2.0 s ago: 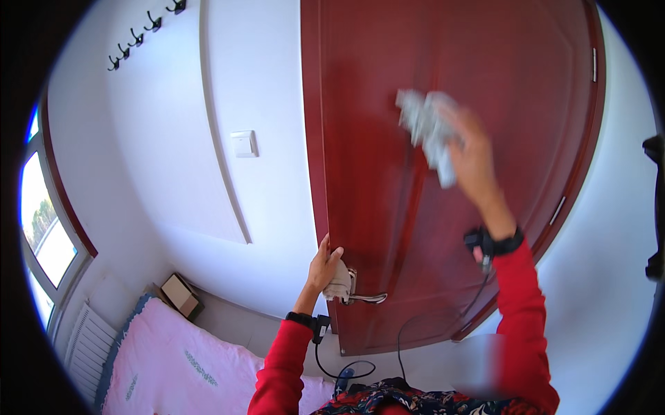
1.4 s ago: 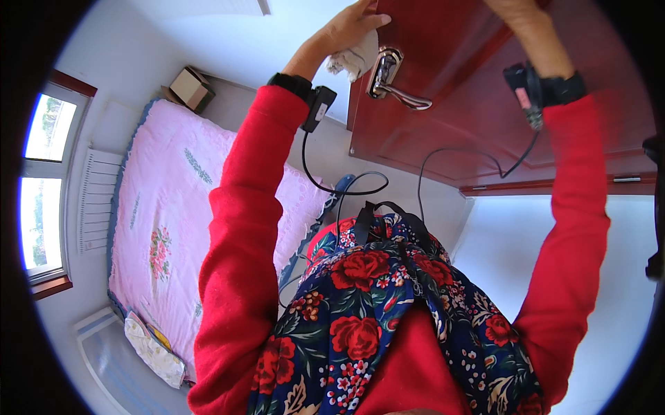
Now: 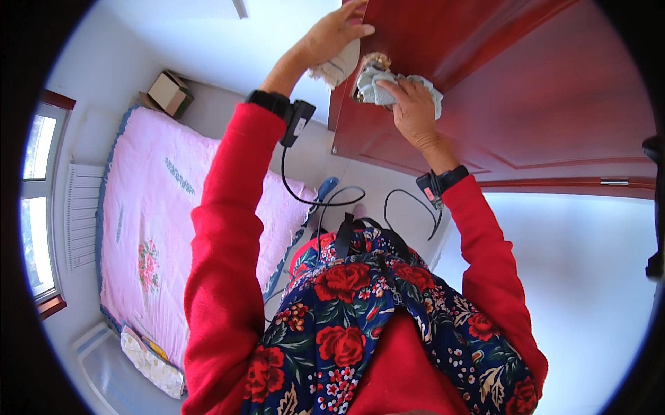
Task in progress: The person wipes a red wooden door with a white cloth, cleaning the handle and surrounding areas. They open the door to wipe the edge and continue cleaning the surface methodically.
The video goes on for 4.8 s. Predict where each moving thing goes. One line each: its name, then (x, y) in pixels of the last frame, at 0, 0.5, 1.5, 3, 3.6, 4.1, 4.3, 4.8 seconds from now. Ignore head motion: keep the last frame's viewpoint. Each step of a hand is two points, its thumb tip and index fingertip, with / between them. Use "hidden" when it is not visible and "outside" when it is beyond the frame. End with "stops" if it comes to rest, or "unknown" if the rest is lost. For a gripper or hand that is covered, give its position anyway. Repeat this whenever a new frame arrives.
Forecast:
pale blue-white cloth: (397, 91) (399, 91) hidden (356, 95) outside hidden hidden hidden
red wooden door: (478, 83) (492, 74) (501, 48) (510, 74) (563, 35) (563, 15) (568, 7) (537, 9)
left hand: (366, 19)/(370, 1) (371, 32)/(365, 2) (365, 37)/(364, 1) (385, 40)/(369, 18) (373, 44)/(364, 22) (370, 44)/(365, 24) stops

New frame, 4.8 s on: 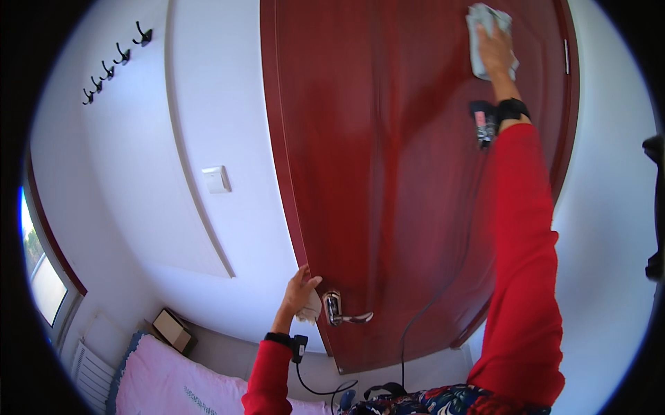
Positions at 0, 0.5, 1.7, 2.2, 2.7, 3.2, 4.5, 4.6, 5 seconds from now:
pale blue-white cloth: (490, 39) (439, 7) (392, 307) (421, 320) (470, 294) (393, 332) (448, 251) (435, 282) (466, 236)
red wooden door: (400, 176) (391, 163) (407, 244) (400, 253) (382, 254) (384, 255) (382, 246) stops
left hand: (319, 278)/(313, 265) (316, 282)/(310, 269) (312, 275)/(307, 267) (308, 277)/(304, 268) (303, 279)/(297, 270) stops
right hand: (477, 25)/(491, 16) outside (383, 324)/(378, 323) (415, 326)/(407, 321) (477, 284)/(479, 284) (394, 319)/(396, 316) (443, 264)/(441, 253) (432, 293)/(427, 285) (466, 245)/(466, 230)

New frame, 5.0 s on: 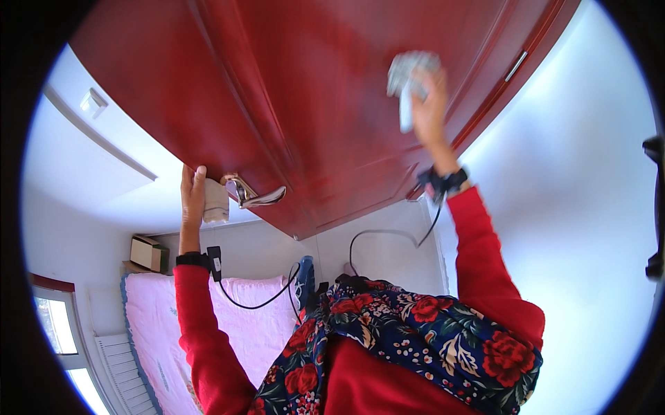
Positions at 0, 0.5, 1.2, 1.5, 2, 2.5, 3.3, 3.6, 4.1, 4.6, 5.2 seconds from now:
pale blue-white cloth: (412, 81) (335, 58) outside outside hidden (306, 75) (341, 91) outside outside hidden hidden
red wooden door: (296, 99) (297, 100) (298, 51) (296, 42) (305, 46) (297, 38) (301, 31) (298, 36) (293, 21) (291, 19) (296, 36)
right hand: (413, 92)/(411, 72) (325, 77)/(313, 69) outside (380, 2)/outside unknown

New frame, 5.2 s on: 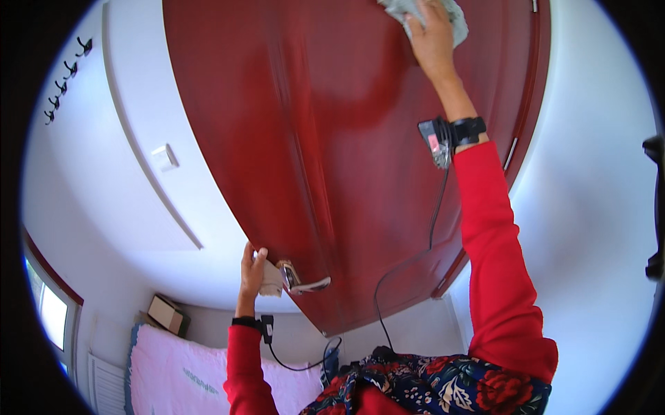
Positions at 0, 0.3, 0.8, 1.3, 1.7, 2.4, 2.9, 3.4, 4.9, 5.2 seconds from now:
pale blue-white cloth: (426, 17) (326, 134) (335, 162) (362, 267) (372, 223) (393, 185) (389, 268) (418, 109) (475, 134) (463, 140)
beige frayed cloth: (270, 279) (269, 278) (269, 279) (268, 281) (269, 280) (265, 283) (264, 282) (263, 282) (254, 283) (255, 285)
red wooden door: (343, 150) (349, 176) (353, 214) (342, 201) (338, 192) (330, 186) (329, 184) (333, 185) (335, 184) (335, 191)
left hand: (263, 249)/(260, 237) (264, 248)/(260, 236) (262, 247)/(259, 239) (260, 248)/(256, 240) (260, 248)/(252, 237) (256, 250)/(249, 240) (254, 251)/(248, 241) (251, 249)/(246, 239) (241, 251)/(236, 242) (241, 252)/(236, 244)
right hand: (412, 18)/outside (330, 157)/(303, 162) (349, 165)/(323, 162) (363, 281)/(357, 280) (374, 243)/(364, 242) (388, 201)/(383, 200) (384, 282)/(379, 282) (445, 101)/(431, 84) (477, 120)/(474, 100) (459, 155)/(453, 143)

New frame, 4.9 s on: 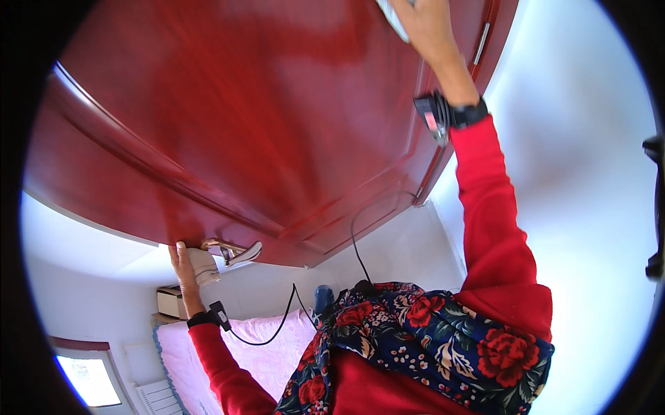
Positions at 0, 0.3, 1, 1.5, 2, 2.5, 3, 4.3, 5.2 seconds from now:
pale blue-white cloth: (395, 17) (380, 28) (379, 187) (309, 238) (327, 240) (320, 243) (317, 248) (393, 263) (413, 280)
beige frayed cloth: (204, 266) (204, 267) (205, 267) (209, 260) (224, 262) (230, 271) (234, 268) (299, 258) (318, 204)
red wooden door: (249, 124) (252, 132) (262, 149) (268, 154) (261, 159) (272, 83) (248, 100) (373, 91) (428, 87)
left hand: (178, 242)/(173, 232) (177, 243)/(174, 234) (176, 245)/(174, 238) (187, 235)/(182, 224) (207, 233)/(198, 219) (219, 244)/(208, 230) (229, 241)/(211, 230) (296, 234)/(303, 240) (308, 196)/(317, 193)
right hand: outside (380, 50)/(362, 37) (378, 178)/(386, 166) (301, 233)/(299, 223) (321, 235)/(320, 226) (313, 242)/(315, 228) (310, 247)/(310, 237) (392, 245)/(389, 232) (425, 253)/(434, 244)

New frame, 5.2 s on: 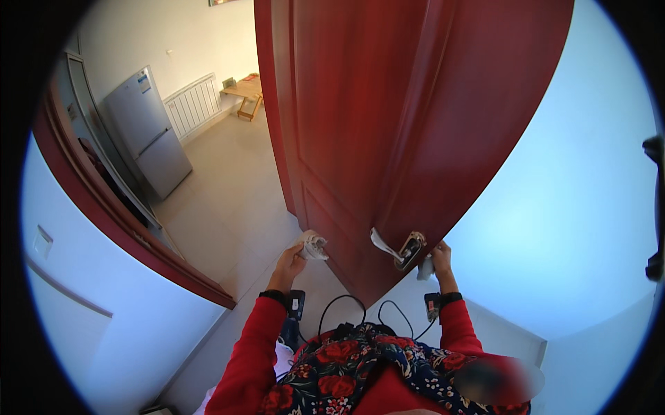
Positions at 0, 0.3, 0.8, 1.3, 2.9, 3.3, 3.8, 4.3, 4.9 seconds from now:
pale blue-white cloth: (427, 266) (432, 268) (442, 259) (446, 256) (460, 245) stops
beige frayed cloth: (313, 246) (309, 245) (312, 248) (320, 244) (357, 242) (368, 237) (379, 204) (392, 152) (300, 198)
red wooden door: (395, 124) (394, 138) (395, 163) (395, 157) (401, 189) (400, 183) (402, 175) (404, 182) (387, 207)
left hand: (300, 241)/(306, 237) (297, 237)/(306, 233) (307, 237)/(314, 237) (319, 237)/(324, 234) (356, 232)/(352, 233) (368, 233)/(369, 228) (377, 199)/(379, 195) (391, 140)/(390, 129) (299, 165)/(301, 157)
right hand: (428, 243)/(428, 235) (438, 256)/(441, 247) (450, 244)/(453, 232) (456, 241)/(462, 230) (449, 228)/(479, 217) stops

